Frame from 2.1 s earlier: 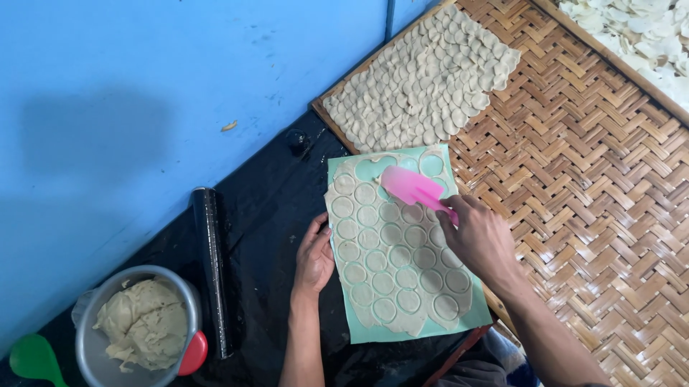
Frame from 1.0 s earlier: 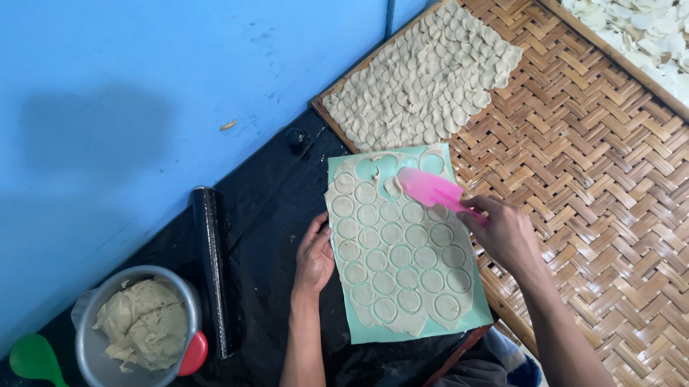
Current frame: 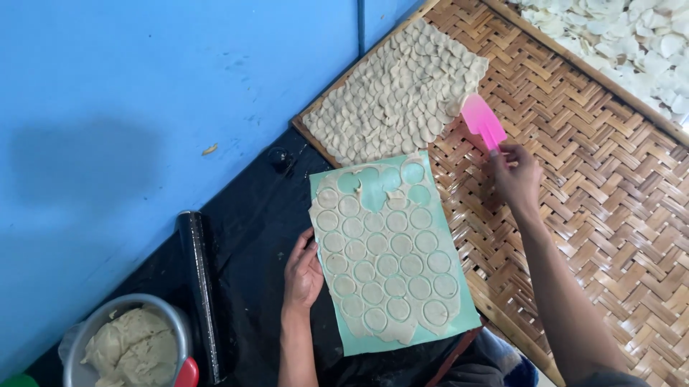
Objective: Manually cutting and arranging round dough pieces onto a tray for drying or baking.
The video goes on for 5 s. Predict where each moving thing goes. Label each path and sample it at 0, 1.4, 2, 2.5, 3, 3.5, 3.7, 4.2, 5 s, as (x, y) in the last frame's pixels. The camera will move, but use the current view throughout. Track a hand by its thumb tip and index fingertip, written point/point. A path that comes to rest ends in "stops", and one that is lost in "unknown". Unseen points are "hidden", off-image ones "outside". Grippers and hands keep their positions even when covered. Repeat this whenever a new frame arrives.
pink plastic spatula: (486, 124) (435, 187) (356, 225) (355, 234) (353, 231) (366, 208) (348, 228) (337, 259) (321, 243)
green plastic sheet with rolled dough: (388, 254) (371, 255) (353, 259) (356, 260) (356, 262) (357, 271) (344, 290) (326, 300) (328, 305)
left hand: (314, 244)/(318, 227) (296, 249)/(299, 233) (279, 262)/(284, 243) (280, 263)/(286, 244) (280, 264)/(287, 245) (278, 277)/(283, 258) (268, 303)/(272, 285) (247, 323)/(250, 304) (249, 326)/(250, 305)
right hand: (494, 153)/(498, 149) (456, 225)/(458, 212) (383, 251)/(387, 238) (384, 253)/(387, 243) (386, 251)/(384, 242) (392, 235)/(398, 225) (380, 253)/(384, 242) (368, 280)/(370, 266) (354, 265)/(356, 250)

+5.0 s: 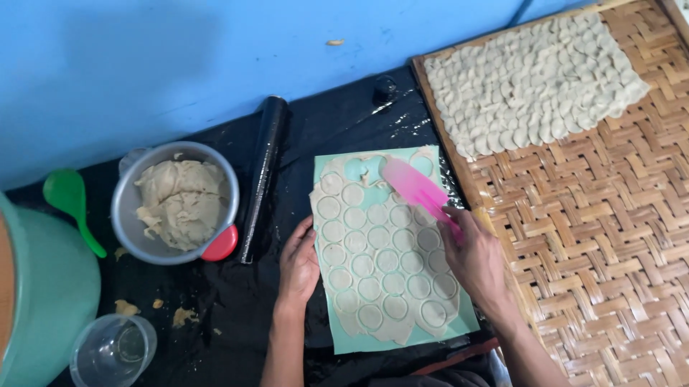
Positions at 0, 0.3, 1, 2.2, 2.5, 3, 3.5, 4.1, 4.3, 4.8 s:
pink plastic spatula: (418, 189) (400, 197) (393, 201) (501, 184) (503, 180) (509, 176) (424, 199) (383, 200) (387, 193) (387, 194)
round dough piece: (353, 195) (353, 195) (353, 195) (471, 156) (470, 155) stops
left hand: (313, 231)/(319, 215) (313, 233)/(319, 216) (314, 234)/(321, 216) (323, 232)/(333, 217) (324, 232)/(334, 217) (325, 232)/(334, 215) (314, 229)/(323, 212) (320, 231)/(329, 212) stops
right hand: (441, 223)/(448, 212) (426, 227)/(429, 214) (419, 229)/(424, 216) (514, 221)/(517, 214) (514, 214)/(518, 210) (518, 214)/(529, 202) (450, 231)/(455, 217) (409, 230)/(409, 217) stops

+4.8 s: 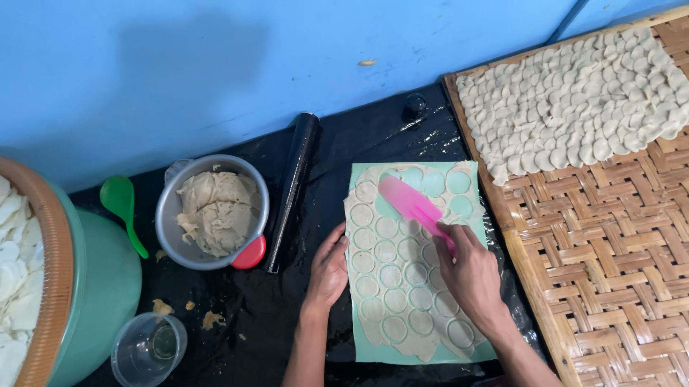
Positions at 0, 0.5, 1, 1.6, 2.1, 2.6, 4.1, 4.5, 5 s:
pink plastic spatula: (415, 206) (404, 204) (399, 206) (406, 208) (399, 195) (436, 209) (544, 203) (550, 202) (535, 202)
round dough piece: (366, 191) (366, 191) (364, 193) (374, 192) (363, 181) (397, 197) (512, 172) (513, 173) hidden
right hand: (435, 239)/(440, 229) (425, 232)/(433, 221) (424, 236)/(427, 227) (435, 240)/(430, 239) (429, 232)/(427, 227) (457, 243)/(462, 236) (551, 236)/(556, 238) (558, 237)/(569, 232) (544, 240)/(556, 233)

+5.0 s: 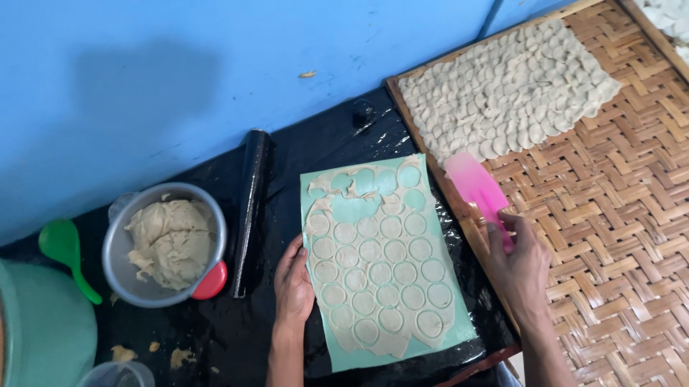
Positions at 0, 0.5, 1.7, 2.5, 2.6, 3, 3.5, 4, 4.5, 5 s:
pink plastic spatula: (480, 190) (369, 224) (378, 205) (341, 242) (337, 237) (340, 212) (347, 236) (345, 224) (344, 220) (348, 203)
right hand: (493, 225)/(503, 217) (395, 251)/(400, 237) (399, 235)/(406, 224) (371, 258)/(368, 247) (368, 251)/(366, 242) (371, 230)/(369, 220) (380, 250)/(377, 239) (375, 240)/(372, 228) (377, 237)/(374, 226) (379, 224)/(378, 213)

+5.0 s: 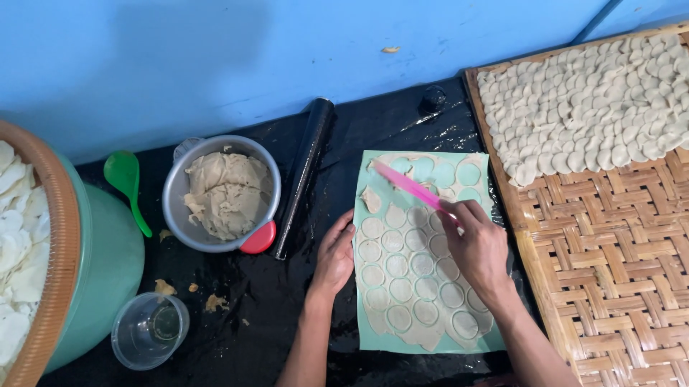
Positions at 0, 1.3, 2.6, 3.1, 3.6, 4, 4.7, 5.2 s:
pink plastic spatula: (411, 188) (412, 210) (574, 207) (583, 205) (584, 199) (473, 226) (467, 233) (467, 233)
round dough piece: (371, 200) (371, 200) (547, 177) (545, 174) hidden hidden hidden hidden
right hand: (440, 215)/(441, 205) (437, 237)/(443, 225) (582, 246)/(587, 245) (592, 243)/(602, 242) (586, 239)/(599, 237) (497, 259)/(506, 250) (488, 268)/(500, 261) (489, 265)/(499, 258)

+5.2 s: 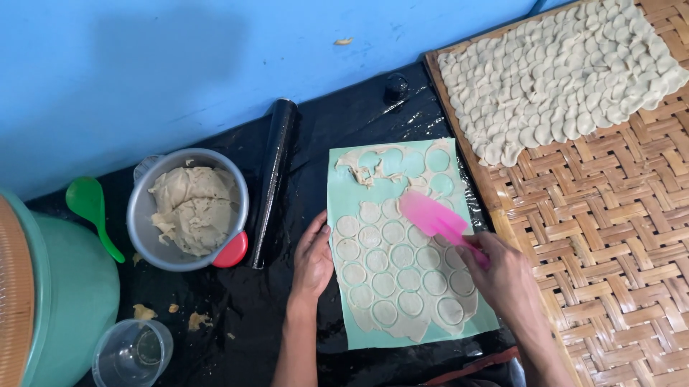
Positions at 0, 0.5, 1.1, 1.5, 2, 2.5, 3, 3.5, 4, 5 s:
pink plastic spatula: (436, 219) (425, 220) (424, 218) (417, 222) (410, 222) (407, 222) (530, 185) (555, 181) (527, 191) (391, 226)
round dough piece: (369, 213) (369, 213) (369, 213) (369, 213) (369, 213) (373, 206) (513, 152) (529, 150) hidden hidden
right hand: (460, 248)/(470, 241) (456, 250)/(459, 248) (450, 252)/(459, 242) (441, 254)/(452, 247) (436, 250)/(445, 241) (441, 253)/(436, 253) (541, 227)/(537, 225) (565, 219)/(568, 220) (533, 231)/(544, 228) (416, 253)/(424, 241)

